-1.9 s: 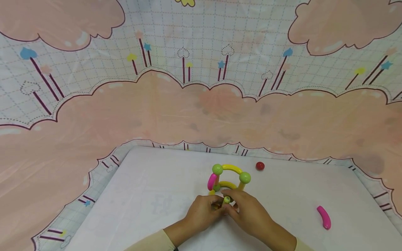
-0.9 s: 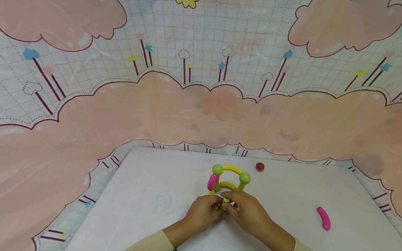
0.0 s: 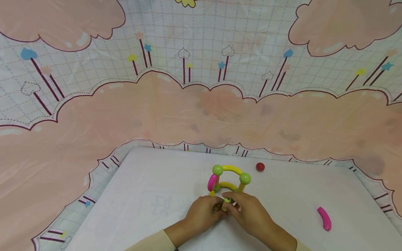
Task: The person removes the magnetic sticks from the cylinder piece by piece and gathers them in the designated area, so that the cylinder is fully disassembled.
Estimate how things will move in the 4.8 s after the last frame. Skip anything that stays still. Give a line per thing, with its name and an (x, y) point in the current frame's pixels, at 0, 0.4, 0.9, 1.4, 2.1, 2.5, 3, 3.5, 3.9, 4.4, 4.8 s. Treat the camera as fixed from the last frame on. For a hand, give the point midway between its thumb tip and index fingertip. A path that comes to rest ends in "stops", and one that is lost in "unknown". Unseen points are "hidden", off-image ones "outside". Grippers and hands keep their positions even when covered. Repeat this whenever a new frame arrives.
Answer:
lime green straight magnetic stick: (226, 203) (228, 204) (233, 206) (233, 206) (235, 207) (235, 207) (236, 206) (236, 207) (236, 207) (237, 207) (241, 204)
right hand: (218, 202) (222, 203) (229, 206) (230, 206) (231, 206) (232, 206) (233, 206) (234, 206) (235, 206) (236, 207) (240, 203)

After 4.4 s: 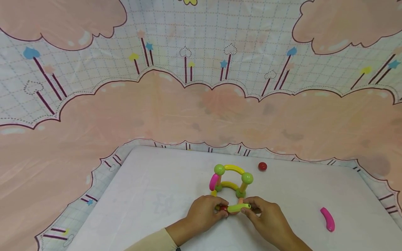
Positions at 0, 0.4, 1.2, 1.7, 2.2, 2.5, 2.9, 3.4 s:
lime green straight magnetic stick: (239, 207) (242, 203) (262, 204) (272, 206) (288, 205) (297, 206) (306, 208) (320, 208)
right hand: (237, 207) (242, 202) (264, 204) (276, 207) (292, 207) (302, 209) (312, 209) (325, 209)

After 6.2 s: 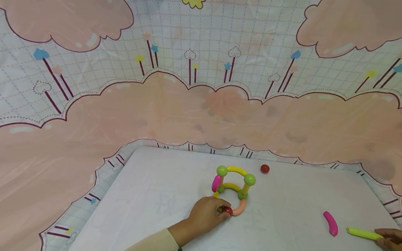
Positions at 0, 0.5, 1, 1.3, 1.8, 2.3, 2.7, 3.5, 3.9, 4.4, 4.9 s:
pink curved magnetic stick: (216, 183) (216, 183) (216, 183) (216, 183) (216, 183) (216, 183) (216, 183) (217, 187) (218, 190) (223, 198) (232, 203)
left hand: (226, 211) (226, 211) (225, 212) (222, 220) (204, 215) (209, 198) (212, 198) (212, 198) (211, 199) (212, 205) (214, 210)

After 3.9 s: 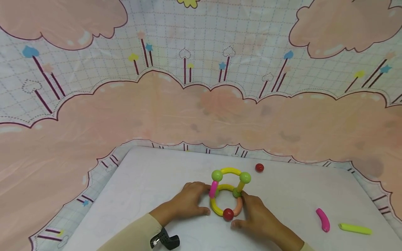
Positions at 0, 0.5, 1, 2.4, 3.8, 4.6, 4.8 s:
pink curved magnetic stick: (214, 189) (218, 197) (227, 201) (240, 202) (240, 203) (239, 207) (239, 209)
left hand: (207, 199) (207, 204) (209, 209) (223, 201) (225, 208) stops
right hand: (231, 207) (231, 205) (237, 208) (235, 201) (233, 202) (233, 212) (230, 215)

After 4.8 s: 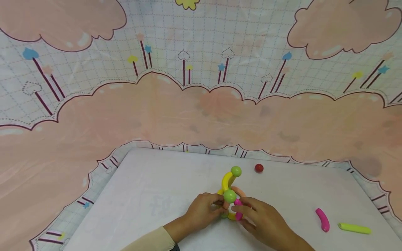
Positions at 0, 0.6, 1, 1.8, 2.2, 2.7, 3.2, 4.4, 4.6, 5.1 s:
pink curved magnetic stick: (239, 210) (237, 216) (236, 217) (237, 217) (239, 218) (242, 217) (258, 206) (296, 209) (301, 212) (306, 215)
right hand: (229, 216) (228, 221) (228, 219) (229, 220) (230, 219) (234, 217) (249, 206) (286, 210) (291, 212) (297, 216)

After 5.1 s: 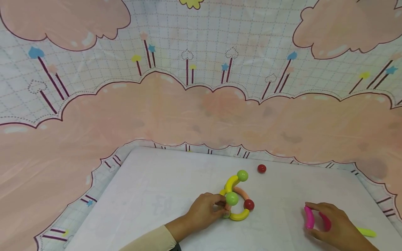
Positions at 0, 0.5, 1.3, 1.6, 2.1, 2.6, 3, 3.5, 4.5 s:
pink curved magnetic stick: (310, 218) (312, 221) (312, 220) (314, 222) (319, 221) stops
right hand: (300, 218) (302, 221) (301, 222) (302, 222) (307, 223) (305, 219) (276, 211) (245, 204) (238, 209)

